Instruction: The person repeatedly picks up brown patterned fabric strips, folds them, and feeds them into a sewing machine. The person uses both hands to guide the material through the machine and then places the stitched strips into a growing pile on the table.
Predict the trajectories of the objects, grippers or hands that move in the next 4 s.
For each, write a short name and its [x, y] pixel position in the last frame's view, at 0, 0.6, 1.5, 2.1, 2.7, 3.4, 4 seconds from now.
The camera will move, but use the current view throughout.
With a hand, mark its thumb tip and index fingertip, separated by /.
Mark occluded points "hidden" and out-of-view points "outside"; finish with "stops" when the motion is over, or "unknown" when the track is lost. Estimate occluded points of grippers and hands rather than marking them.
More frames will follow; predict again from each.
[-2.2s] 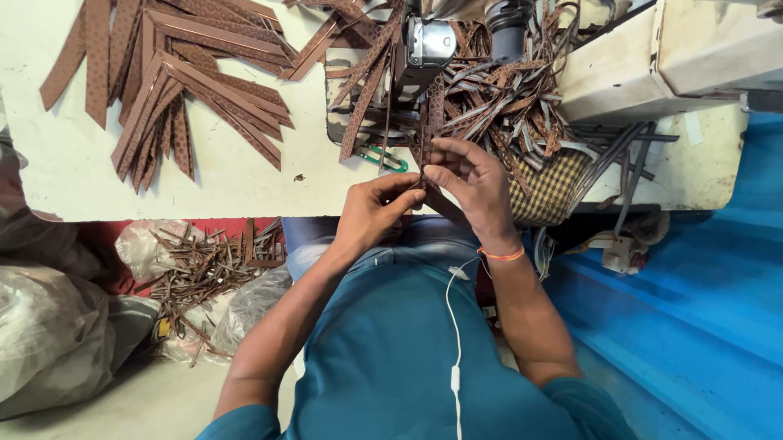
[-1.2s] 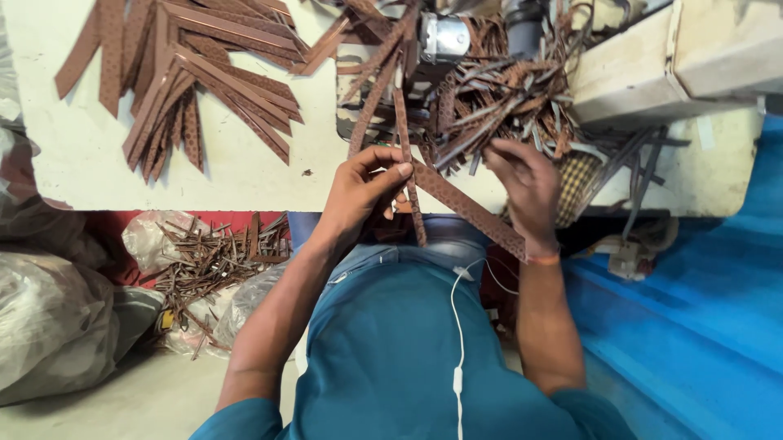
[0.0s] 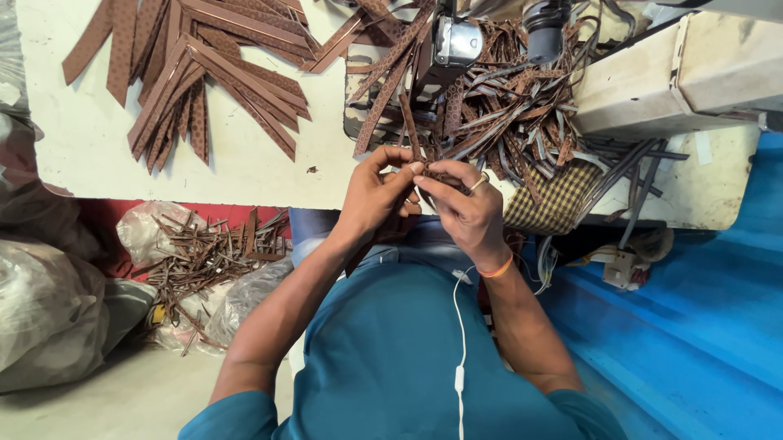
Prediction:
brown patterned V-shaped strap: [422, 171] [404, 176] [365, 170] [436, 172] [437, 173] [432, 168] [446, 199]
thin brown and gray strip: [416, 153] [500, 142] [510, 141] [417, 148] [422, 161] [416, 164] [445, 164]
left hand: [414, 168]/[413, 161] [388, 165]/[389, 161] [348, 161]/[350, 158] [417, 163]/[421, 158] [416, 165]/[420, 154] [413, 156]/[412, 150] [433, 189]/[436, 177]
right hand: [433, 188]/[421, 176] [499, 146]/[503, 129] [510, 144]/[521, 133] [455, 197]/[454, 178] [427, 204]/[417, 191] [423, 209]/[414, 199] [443, 187]/[446, 175]

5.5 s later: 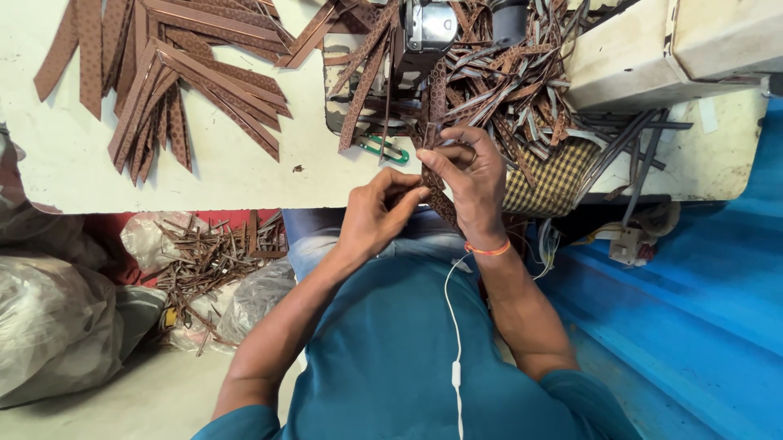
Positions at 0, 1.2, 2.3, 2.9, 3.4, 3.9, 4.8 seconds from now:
brown patterned V-shaped strap: [434, 186] [420, 62] [410, 39] [407, 30] [404, 31] [405, 31] [391, 3]
thin brown and gray strip: [428, 147] [390, 87] [392, 88] [395, 76] hidden hidden hidden
left hand: [424, 193]/[415, 182] [398, 41]/[382, 29] [395, 35]/[383, 16] [387, 34]/outside [372, 47]/[364, 44] [369, 44]/[379, 39] [395, 60]/[382, 16]
right hand: [428, 157]/[443, 136] [403, 78]/[413, 30] [407, 70]/[398, 52] [426, 56]/[402, 14] [419, 123]/[414, 106] [381, 152]/[373, 135] [537, 111]/[539, 95]

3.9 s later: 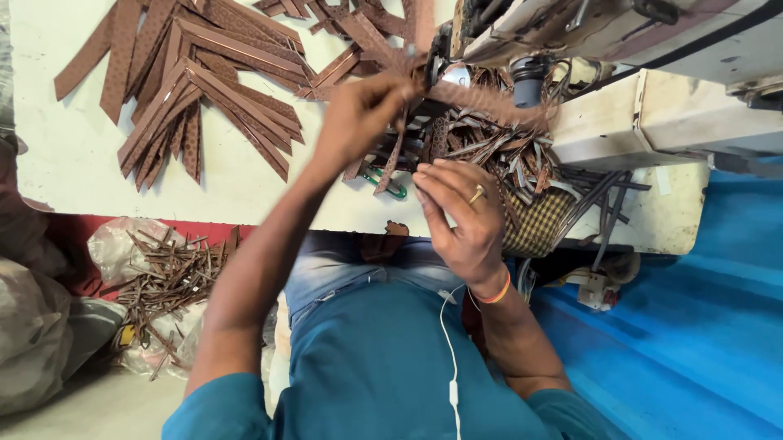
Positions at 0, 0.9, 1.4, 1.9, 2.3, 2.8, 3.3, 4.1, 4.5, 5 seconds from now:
brown patterned V-shaped strap: [431, 88] [424, 66] [422, 52] [406, 41] [409, 62] stops
thin gray strip: hidden hidden hidden hidden hidden [457, 206] [408, 200] hidden hidden hidden
left hand: [409, 98]/[416, 94] [431, 114]/[422, 76] [425, 61]/[425, 83] [406, 9]/[403, 24] [387, 183]/[386, 177] [438, 180]/[444, 170] [406, 183]/[404, 176] [460, 193]/[461, 169] [426, 223]/[425, 211] [432, 214]/[432, 206]
right hand: [420, 192]/[417, 177] [550, 172]/[554, 159] unknown

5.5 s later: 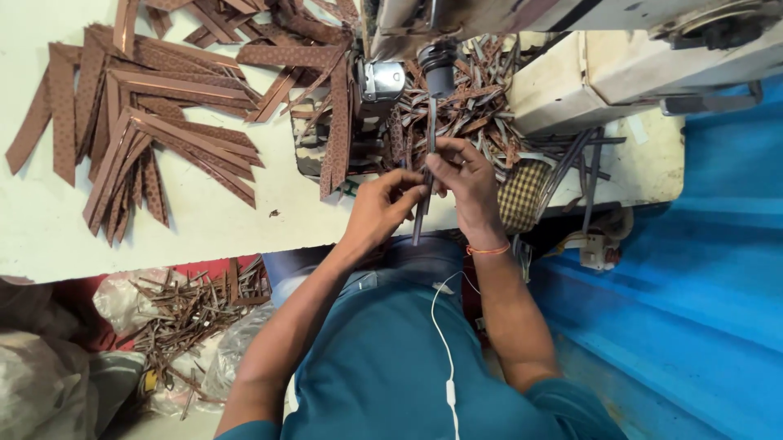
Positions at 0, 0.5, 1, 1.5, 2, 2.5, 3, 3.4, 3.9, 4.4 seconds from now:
thin gray strip: [423, 196] [389, 183] [400, 169] [383, 210] [382, 208] [383, 210] [380, 212] [375, 215] [375, 209] [363, 212]
long thin gray and brown strip: [432, 141] [446, 114] [437, 126] stops
bunch of brown V-shaped straps: [135, 119] [135, 119] [135, 119] [134, 127] [140, 126] [120, 88] [94, 93] [134, 113] [13, 179] [100, 115]
left hand: [424, 191]/[424, 184] [387, 194]/[387, 194] [298, 194]/[296, 178] [132, 138]/[122, 137] [146, 151]/[120, 138] [143, 111]/[111, 106] [86, 93]/[76, 88] [149, 148]/[124, 131] [74, 198]/[79, 187] [153, 114]/[117, 108]
right hand: [435, 157]/[434, 147] [449, 114]/[456, 103] [387, 189]/[383, 184] [381, 210]/[374, 203] [382, 213]/[377, 205] [382, 215]/[378, 206] [381, 216]/[377, 206] [374, 218]/[371, 211] [375, 216]/[371, 207] [365, 223]/[361, 215]

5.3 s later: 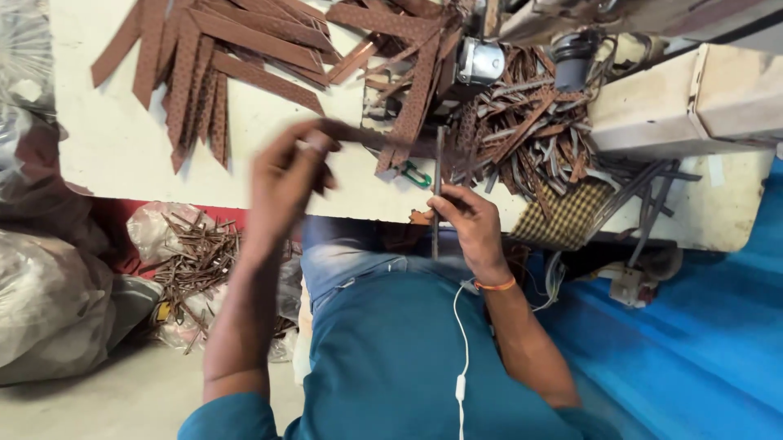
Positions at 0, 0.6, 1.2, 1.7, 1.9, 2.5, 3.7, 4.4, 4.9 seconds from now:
thin gray strip: [437, 192] [436, 195] [428, 182] [452, 177] [454, 178] [453, 176] [467, 128] [438, 113] [436, 111]
brown patterned V-shaped strap: [333, 131] [447, 195] [437, 167] [458, 205] [456, 209] [458, 212] [464, 163] [462, 93] [460, 84]
left hand: [321, 137]/[331, 126] [430, 191]/[435, 183] [420, 166]/[424, 156] [443, 208]/[449, 193] [443, 210]/[446, 192] [442, 209]/[444, 193] [455, 156]/[439, 125] [450, 73]/[436, 54] [449, 66]/[435, 54]
right hand: [438, 202]/[433, 191] [434, 203]/[424, 192] [437, 222]/[431, 212] [455, 191]/[455, 181] [454, 192]/[453, 184] [455, 189]/[469, 167] [456, 183]/[471, 154] [460, 109]/[467, 73] [457, 103]/[464, 65]

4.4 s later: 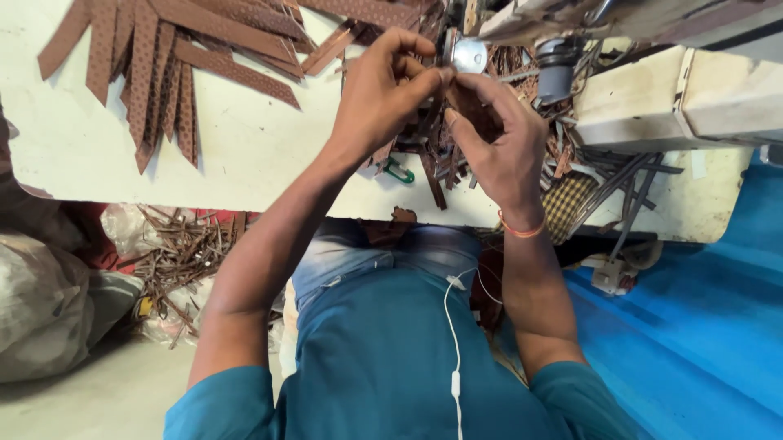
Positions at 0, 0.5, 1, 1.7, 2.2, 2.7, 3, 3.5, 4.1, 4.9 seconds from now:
brown patterned V-shaped strap: [455, 95] [453, 86] [441, 75] [454, 63] [443, 48] [446, 47] [435, 54] [441, 58] [436, 73] [434, 25]
left hand: [443, 74]/[428, 53] [441, 67]/[426, 54] [427, 60]/[432, 45] [445, 67]/[431, 45] [445, 66]/[437, 16] [422, 55]/[433, 35] [422, 75]/[426, 45] [432, 35]/[440, 0] [425, 98]/[424, 69] [428, 59]/[432, 38]
right hand: [453, 113]/[461, 76] [450, 107]/[458, 67] [451, 87]/[455, 74] [463, 103]/[466, 76] [479, 88]/[470, 44] [488, 109]/[488, 73] [495, 155]/[498, 136] [453, 184]/[451, 170] [465, 114]/[464, 62] outside

